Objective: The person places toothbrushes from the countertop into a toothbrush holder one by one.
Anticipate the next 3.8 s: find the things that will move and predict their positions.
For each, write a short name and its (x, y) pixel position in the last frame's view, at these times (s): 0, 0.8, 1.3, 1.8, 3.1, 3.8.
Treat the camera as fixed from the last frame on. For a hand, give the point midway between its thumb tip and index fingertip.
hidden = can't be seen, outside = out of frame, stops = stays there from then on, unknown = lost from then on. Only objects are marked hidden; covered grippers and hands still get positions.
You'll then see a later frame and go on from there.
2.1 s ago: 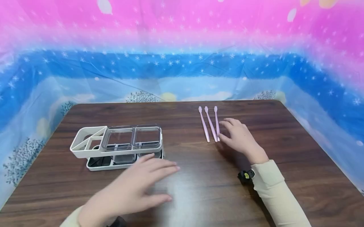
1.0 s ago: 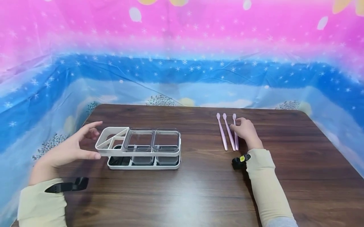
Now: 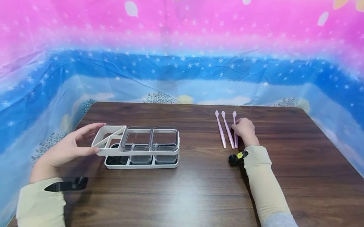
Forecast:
pink toothbrush: (235, 130) (227, 117) (202, 98) (148, 95) (112, 133) (111, 136)
right hand: (229, 124) (221, 110) (196, 91) (145, 86) (108, 127) (107, 132)

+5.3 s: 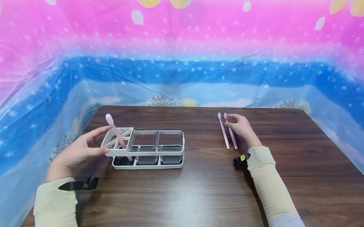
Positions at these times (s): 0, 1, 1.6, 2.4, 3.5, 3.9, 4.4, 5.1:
pink toothbrush: (231, 131) (233, 130) (230, 118) (187, 86) (127, 118) (124, 132) (125, 137) (126, 137)
right hand: (221, 119) (224, 123) (222, 110) (182, 80) (125, 114) (121, 126) (122, 133) (124, 134)

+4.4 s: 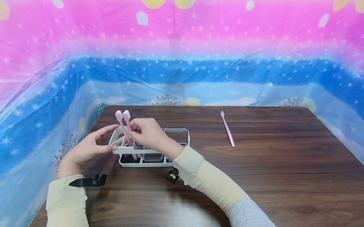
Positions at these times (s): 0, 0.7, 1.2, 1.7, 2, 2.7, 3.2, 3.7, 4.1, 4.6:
pink toothbrush: (227, 129) (227, 129) (227, 129) (227, 129) (227, 129) (228, 129) (229, 129) (226, 122) (212, 101) (162, 93)
right hand: (128, 130) (130, 131) (140, 122) (197, 102) (214, 108) (219, 120) (220, 123) (219, 115) (205, 95) (157, 88)

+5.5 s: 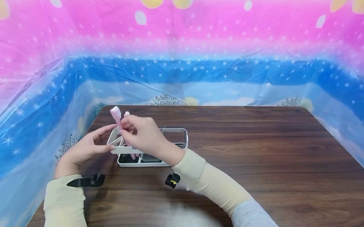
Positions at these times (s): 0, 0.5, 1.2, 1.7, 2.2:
pink toothbrush: (124, 132) (125, 142) (126, 142) (125, 143) (122, 143)
right hand: (121, 129) (121, 138) (121, 139) (120, 140) (118, 141)

